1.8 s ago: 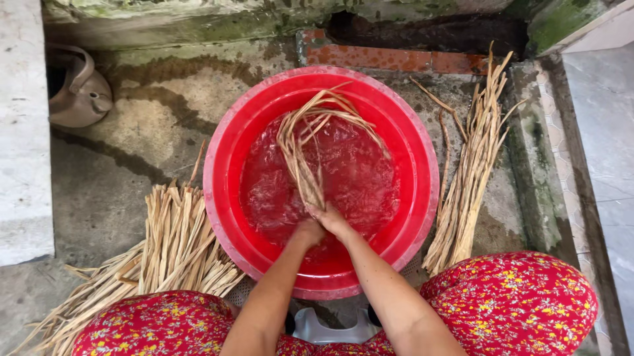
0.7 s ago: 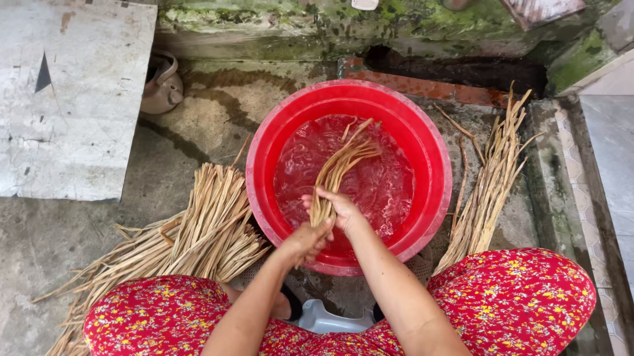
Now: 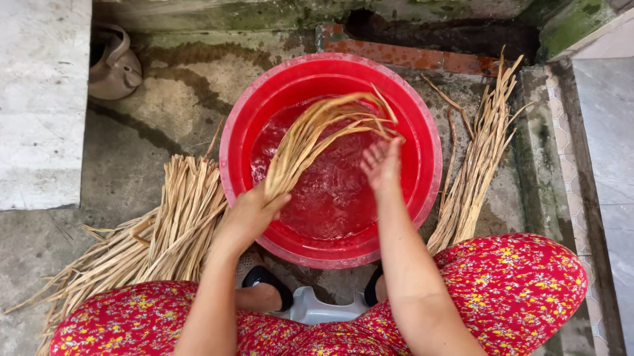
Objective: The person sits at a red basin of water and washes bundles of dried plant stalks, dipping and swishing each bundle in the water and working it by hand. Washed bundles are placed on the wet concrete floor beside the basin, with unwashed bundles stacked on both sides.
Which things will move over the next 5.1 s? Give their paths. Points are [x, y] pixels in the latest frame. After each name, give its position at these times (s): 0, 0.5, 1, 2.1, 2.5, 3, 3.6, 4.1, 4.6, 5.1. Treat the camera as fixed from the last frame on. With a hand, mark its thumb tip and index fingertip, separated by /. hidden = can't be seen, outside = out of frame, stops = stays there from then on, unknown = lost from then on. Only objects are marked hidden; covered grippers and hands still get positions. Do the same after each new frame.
bundle of dried plant stalks: [305, 133] [310, 136] [306, 149] [319, 126] [312, 130] [310, 149] [312, 170] [434, 127] [467, 186] hidden
left hand: [285, 198]/[280, 190] [298, 199]/[293, 199] [336, 230]/[336, 225] [312, 212]/[301, 202] [310, 201]/[305, 198] [335, 204]/[331, 206] [329, 183]/[330, 188] [364, 66]/[350, 54] [355, 130]/[353, 117] [200, 153]/[200, 144]
right hand: [402, 137]/[379, 140] [357, 175]/[355, 175] [313, 193]/[321, 191] [346, 171]/[347, 170] [332, 176]/[338, 174] [342, 190]/[342, 197] [341, 239]/[344, 238] [537, 195]/[535, 189] [444, 236]/[456, 236] [462, 214]/[470, 209]

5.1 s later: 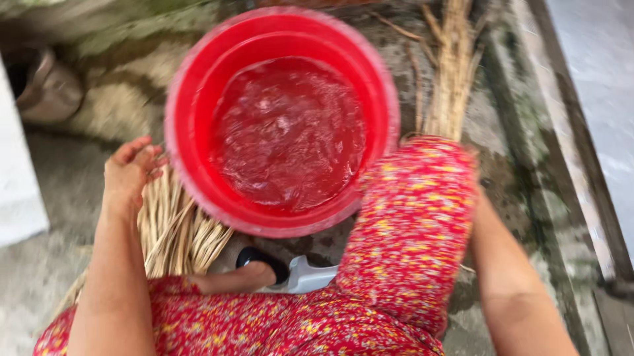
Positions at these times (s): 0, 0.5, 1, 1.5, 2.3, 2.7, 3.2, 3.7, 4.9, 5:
bundle of dried plant stalks: hidden hidden [153, 239] [126, 249] [112, 235] [95, 236] [180, 237] [207, 43] [297, 82] [319, 73]
left hand: [151, 149]/[151, 141] [182, 228]/[140, 214] [185, 230]/[142, 221] [153, 233]/[138, 226] [131, 221]/[123, 209] [105, 218]/[101, 209] [216, 233]/[221, 215] [171, 249]/[161, 232] [297, 168]/[288, 160] [291, 161]/[283, 156]
right hand: [441, 149]/[449, 143] [367, 41]/[356, 12] [346, 105]/[338, 82] [352, 104]/[344, 81] [348, 105]/[340, 83] [321, 119]/[309, 100] [224, 202]/[181, 192] [314, 52]/[309, 33] [328, 146]/[332, 145] [331, 148]/[336, 144]

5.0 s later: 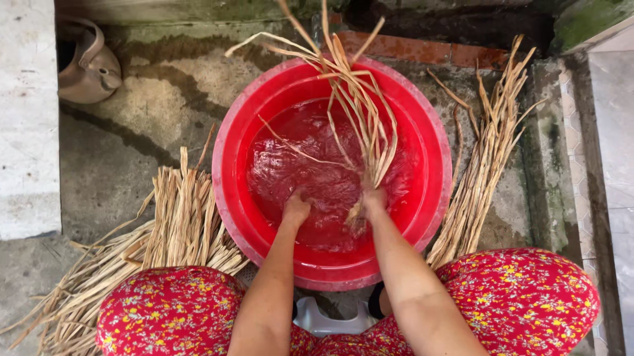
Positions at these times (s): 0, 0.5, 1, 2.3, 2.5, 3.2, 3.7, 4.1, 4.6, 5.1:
bundle of dried plant stalks: [362, 114] [337, 127] [338, 150] [309, 132] [317, 150] [346, 203] [319, 159] [348, 155] [322, 135] [309, 133]
left hand: [317, 193]/[308, 185] [320, 177]/[334, 185] [340, 236]/[336, 244] [300, 201]/[289, 191] [334, 230]/[333, 221] [315, 282]/[314, 261] [330, 216]/[329, 233] [341, 211]/[336, 200] [327, 221]/[317, 225] [311, 201]/[301, 210]
right hand: [356, 187]/[361, 184] [318, 186]/[325, 189] [331, 161]/[331, 165] [336, 180]/[338, 182] [310, 200]/[314, 185] [380, 124]/[372, 129] [312, 176]/[309, 177] [401, 120]/[366, 111] [355, 171]/[354, 174] [337, 175]/[344, 170]

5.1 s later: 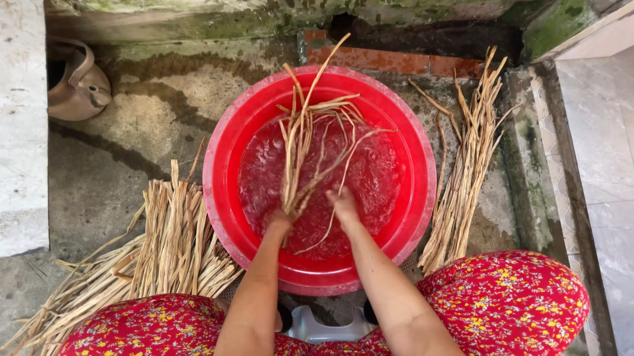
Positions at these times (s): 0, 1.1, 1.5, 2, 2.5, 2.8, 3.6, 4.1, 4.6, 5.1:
bundle of dried plant stalks: [297, 143] [285, 146] [316, 179] [338, 203] [305, 134] [304, 137] [294, 163] [348, 203] [292, 141] [295, 157]
left hand: [301, 210]/[292, 219] [282, 209]/[263, 201] [342, 251]/[331, 245] [324, 289]/[322, 264] [304, 207]/[298, 199] [286, 201]/[267, 202] [341, 243]/[335, 244] [349, 276]/[343, 263] [306, 220]/[290, 213] [321, 233]/[320, 224]
right hand: [326, 183]/[333, 179] [348, 175]/[349, 181] [305, 206]/[305, 208] [369, 128]/[352, 132] [294, 205]/[292, 200] [351, 174]/[356, 174] [300, 212]/[303, 214] [372, 124]/[352, 123] [300, 220]/[300, 206] [309, 199]/[302, 203]

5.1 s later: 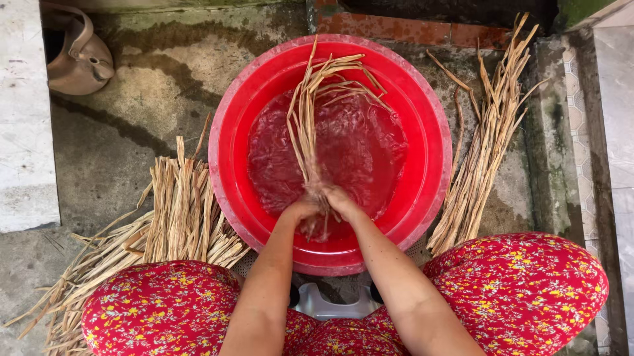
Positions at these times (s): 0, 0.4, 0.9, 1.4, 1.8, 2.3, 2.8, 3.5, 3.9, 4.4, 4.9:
bundle of dried plant stalks: [304, 133] [300, 132] [295, 124] [330, 119] [343, 110] [341, 133] [330, 135] [325, 143] [318, 132] [383, 179] [266, 103]
left hand: [330, 210]/[329, 201] [329, 202]/[327, 200] [320, 188]/[320, 181] [339, 160]/[336, 170] [338, 159]/[339, 155] [329, 191]/[331, 186] [336, 172]/[337, 189] [309, 188]/[311, 191] [327, 178]/[323, 185] [365, 248]/[360, 233] [277, 138]/[284, 144]
right hand: [318, 176]/[311, 180] [318, 187]/[316, 191] [329, 176]/[323, 178] [343, 117]/[350, 120] [359, 107]/[358, 114] [434, 95]/[435, 84] [321, 145]/[314, 138] [430, 89]/[412, 95] [305, 165]/[319, 136] [397, 110]/[390, 111] [398, 116]/[399, 108]

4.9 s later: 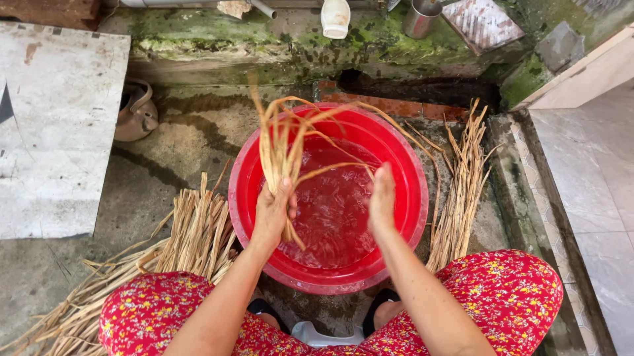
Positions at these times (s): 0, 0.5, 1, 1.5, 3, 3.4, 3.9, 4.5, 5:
bundle of dried plant stalks: [280, 153] [298, 177] [340, 201] [324, 174] [296, 205] [363, 181] [472, 192] [461, 195] hidden
left hand: [287, 180]/[292, 187] [324, 213]/[320, 203] [359, 287]/[345, 278] [321, 236]/[306, 224] [312, 224]/[312, 226] [313, 153]/[311, 155] [361, 177]/[360, 163] [220, 191]/[220, 185] [186, 222]/[167, 208]
right hand: [385, 170]/[387, 166] [333, 206]/[316, 218] [334, 208]/[330, 210] [365, 190]/[337, 196] [324, 271]/[323, 272] [448, 217]/[446, 215] [458, 250]/[463, 253] [445, 267]/[459, 265] [469, 132]/[469, 116]

